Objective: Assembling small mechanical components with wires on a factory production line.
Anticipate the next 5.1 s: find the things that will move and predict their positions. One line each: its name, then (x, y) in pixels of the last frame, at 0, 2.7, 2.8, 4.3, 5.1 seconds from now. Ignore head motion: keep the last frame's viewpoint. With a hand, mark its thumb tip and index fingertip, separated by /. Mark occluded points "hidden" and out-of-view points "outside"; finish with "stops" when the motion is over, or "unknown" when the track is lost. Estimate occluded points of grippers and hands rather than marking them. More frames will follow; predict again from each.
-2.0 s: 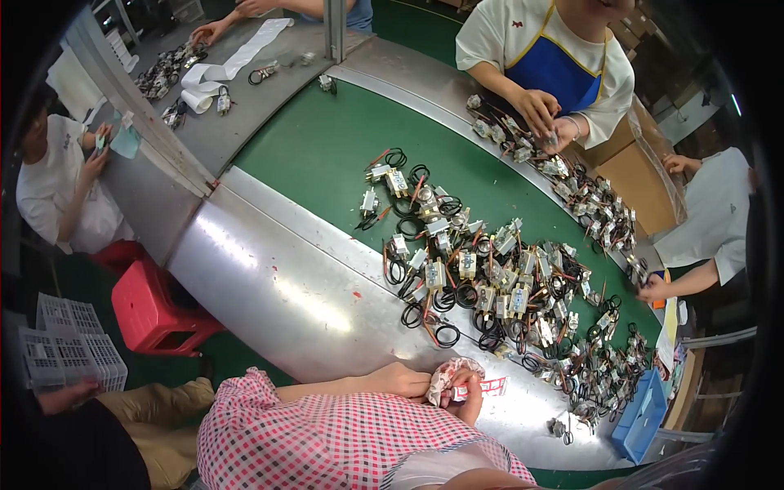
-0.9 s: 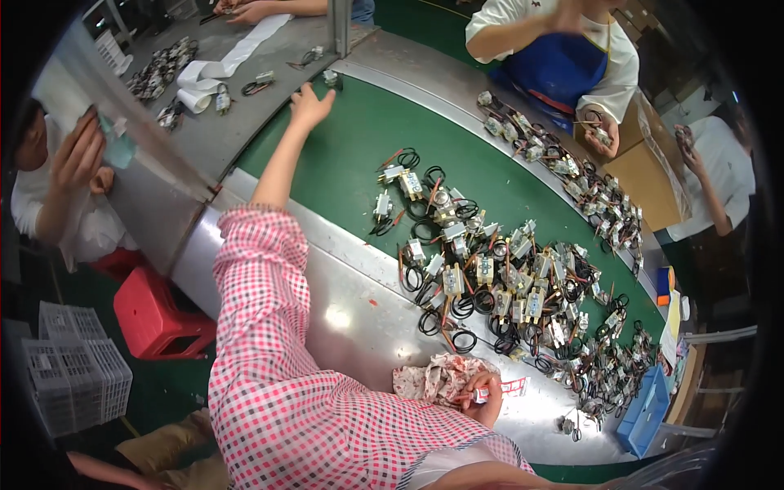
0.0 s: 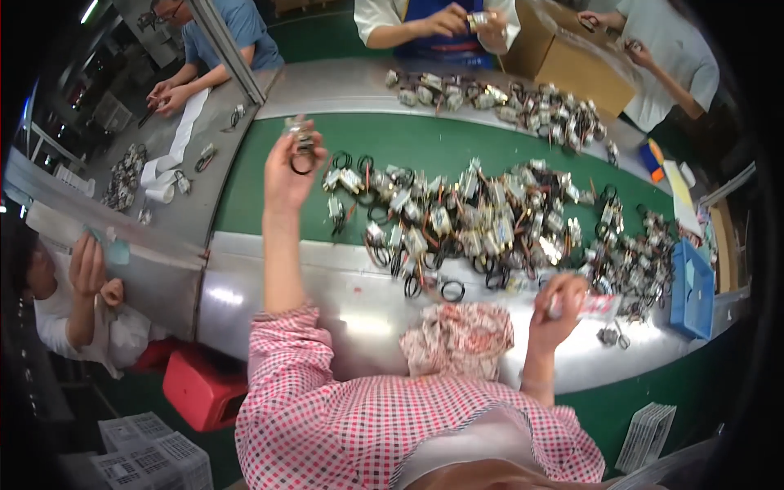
red and white glue tube: (586, 305) (623, 302) (624, 305) (518, 320) (513, 322)
red-stained rag: (458, 341) (458, 341) (458, 341) (484, 333) (459, 336)
metal thermostat with coiled wire: (300, 135) (511, 275) (508, 269) hidden hidden
left hand: (294, 134)/(308, 121) (515, 296)/(528, 240) (514, 292)/(526, 238) (466, 348)/(462, 348) (209, 175)/(206, 164)
right hand: (567, 286)/(561, 293) (626, 277)/(602, 281) (629, 282)/(606, 285) (517, 305)/(501, 322) (500, 315)/(491, 327)

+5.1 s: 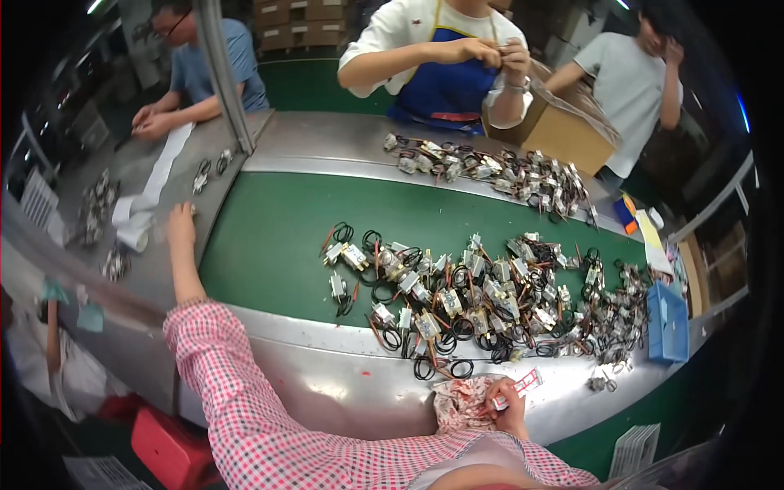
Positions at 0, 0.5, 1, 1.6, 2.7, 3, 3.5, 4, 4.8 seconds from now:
red and white glue tube: (517, 388) (627, 347) (652, 412) (645, 404) (638, 396) (583, 381) (503, 396) (499, 400) (619, 383)
metal thermostat with coiled wire: (191, 211) (384, 278) (565, 396) (561, 388) (549, 374) (401, 313) hidden hidden hidden
metal thermostat with coiled wire: hidden hidden hidden hidden hidden hidden (269, 254) (276, 269) (536, 385)
left hand: (190, 217)/(188, 205) (379, 280)/(407, 249) (580, 418)/(581, 368) (575, 410)/(577, 364) (565, 391)/(563, 347) (410, 302)/(408, 298) (433, 230)/(423, 212) (281, 276)/(265, 258) (496, 351)/(515, 310)
right hand: (505, 383)/(496, 394) (633, 329)/(610, 338) (664, 402)/(644, 395) (658, 385)/(635, 389) (644, 379)/(627, 371) (577, 367)/(568, 363) (483, 390)/(484, 391) (497, 387)/(487, 393) (652, 380)/(632, 372)

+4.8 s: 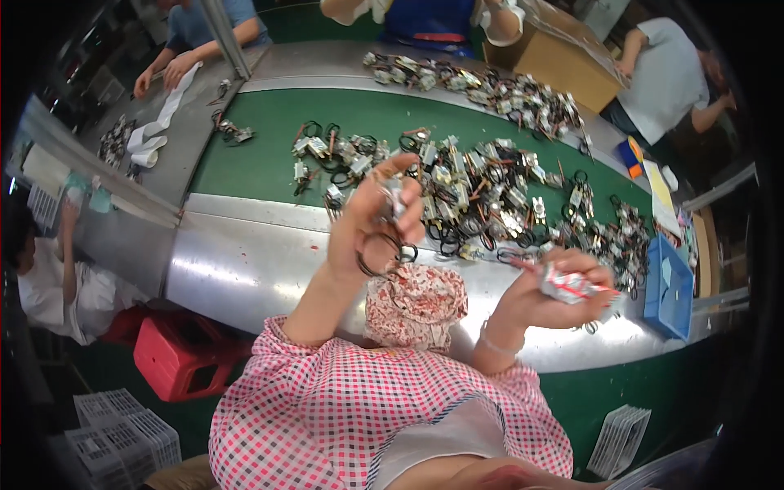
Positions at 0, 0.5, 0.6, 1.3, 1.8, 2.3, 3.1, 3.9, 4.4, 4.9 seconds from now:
red and white glue tube: (571, 287) (560, 300) (559, 299) (554, 293) (551, 293) (530, 289) (531, 275) (448, 294) (464, 291) (473, 289)
red-stained rag: (415, 306) (415, 306) (415, 306) (415, 306) (415, 306) (415, 306) (415, 306) (420, 297) (427, 302) (387, 293)
metal thermostat with coiled wire: (391, 202) (469, 258) (469, 261) (466, 260) (463, 257) (457, 248) (399, 228) (412, 273) (418, 296) (330, 232)
left hand: (373, 182)/(414, 158) (484, 286)/(480, 222) (485, 286)/(480, 226) (483, 287)/(478, 225) (480, 283)/(476, 227) (478, 268)/(470, 220) (413, 230)/(397, 205) (414, 319)/(405, 303) (419, 321)/(414, 313) (341, 234)/(341, 227)
right hand: (619, 296)/(589, 276) (611, 325)/(609, 278) (609, 324)/(609, 276) (601, 306)/(602, 261) (595, 302)/(598, 255) (558, 298)/(569, 253) (559, 272)/(555, 243) (449, 282)/(444, 276) (475, 278)/(458, 276) (482, 275)/(469, 275)

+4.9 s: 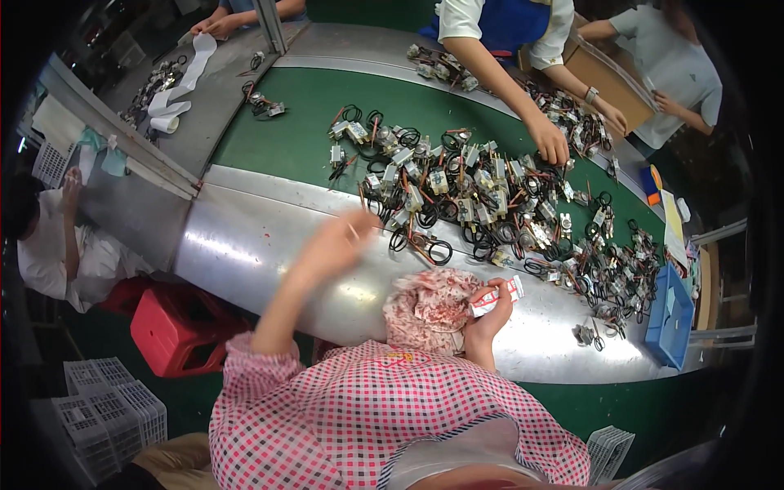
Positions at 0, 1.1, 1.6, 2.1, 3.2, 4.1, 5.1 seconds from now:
red and white glue tube: (496, 296) (487, 301) (484, 299) (563, 269) (593, 333) (589, 325) (580, 321)
metal thermostat with coiled wire: (363, 229) (310, 130) hidden hidden hidden hidden hidden
metal thermostat with coiled wire: (274, 109) (274, 109) (255, 114) (357, 144) (520, 277) (511, 276) (472, 241)
left hand: (371, 231)/(371, 224) (318, 132)/(303, 119) (259, 123)/(256, 105) (347, 139)/(356, 131) (511, 296)/(530, 247) (506, 291)/(524, 243) (485, 263)/(476, 214)
right hand: (506, 284)/(494, 282) (498, 284)/(485, 285) (495, 286)/(484, 286) (577, 252)/(572, 248) (610, 373)/(648, 331) (605, 353)/(633, 306) (605, 335)/(622, 299)

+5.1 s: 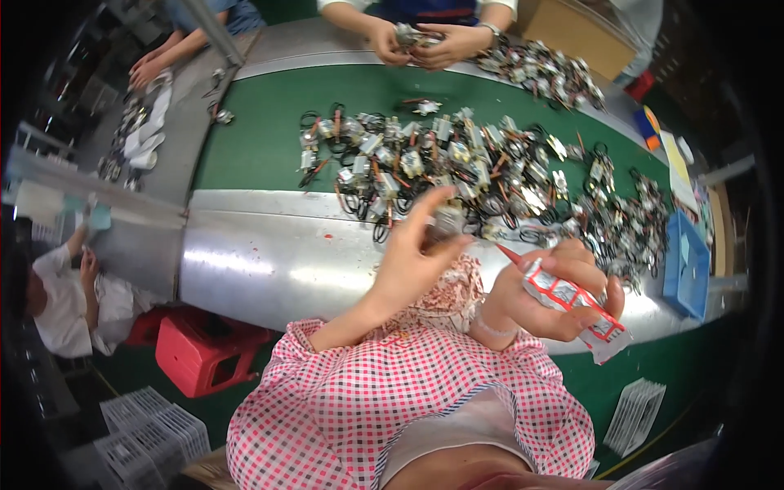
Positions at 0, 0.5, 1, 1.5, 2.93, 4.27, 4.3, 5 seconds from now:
red and white glue tube: (571, 303) (555, 253) (527, 236) (570, 276) (583, 278) (577, 274) (578, 271) (446, 276)
metal thermostat with coiled wire: (225, 116) (225, 116) (228, 122) (346, 164) (476, 243) hidden hidden hidden
left hand: (467, 243)/(450, 191) (248, 131)/(249, 110) (225, 122)/(221, 120) (339, 154)/(356, 135) (498, 266)/(495, 214) (366, 146)/(368, 128) (354, 140)/(359, 124) (212, 107)/(201, 98)
right hand: (599, 320)/(620, 274) (582, 253)/(586, 214) (541, 226)/(548, 198) (600, 276)/(598, 235) (612, 276)/(611, 226) (612, 271)/(611, 232) (611, 265)/(611, 229) (440, 271)/(440, 256)

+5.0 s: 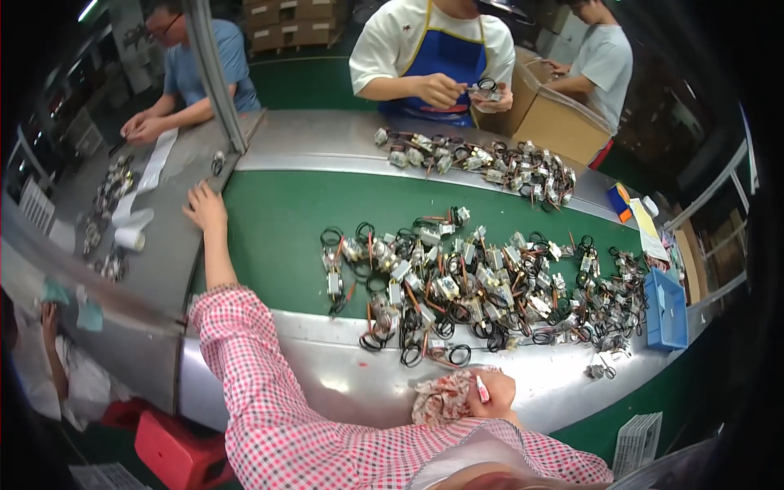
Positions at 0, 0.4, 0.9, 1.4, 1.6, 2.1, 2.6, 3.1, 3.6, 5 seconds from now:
red and white glue tube: (483, 388) (483, 387) (530, 379) (622, 408) (621, 409) (616, 405) (613, 401) (610, 400) (605, 403) (496, 401)
metal thermostat with coiled wire: (215, 206) (211, 202) (391, 283) (620, 410) (626, 409) (618, 406) (614, 401) (608, 399) (604, 402) hidden
metal thermostat with coiled wire: hidden hidden hidden hidden hidden hidden (423, 341) (423, 341) (423, 341) (230, 233)
left hand: (212, 195)/(201, 181) (221, 206)/(213, 208) (374, 273)/(378, 255) (555, 385)/(548, 358) (562, 388)/(551, 355) (555, 384)/(546, 355) (552, 380)/(545, 355) (547, 377)/(539, 353) (546, 377)/(537, 350) (222, 238)/(216, 219)
right hand: (475, 385)/(477, 373) (472, 383)/(472, 373) (521, 369)/(525, 355) (641, 413)/(653, 374) (634, 419)/(653, 377) (628, 414)/(644, 372) (624, 407)/(638, 364) (621, 406)/(633, 362) (614, 413)/(634, 369) (484, 397)/(492, 379)

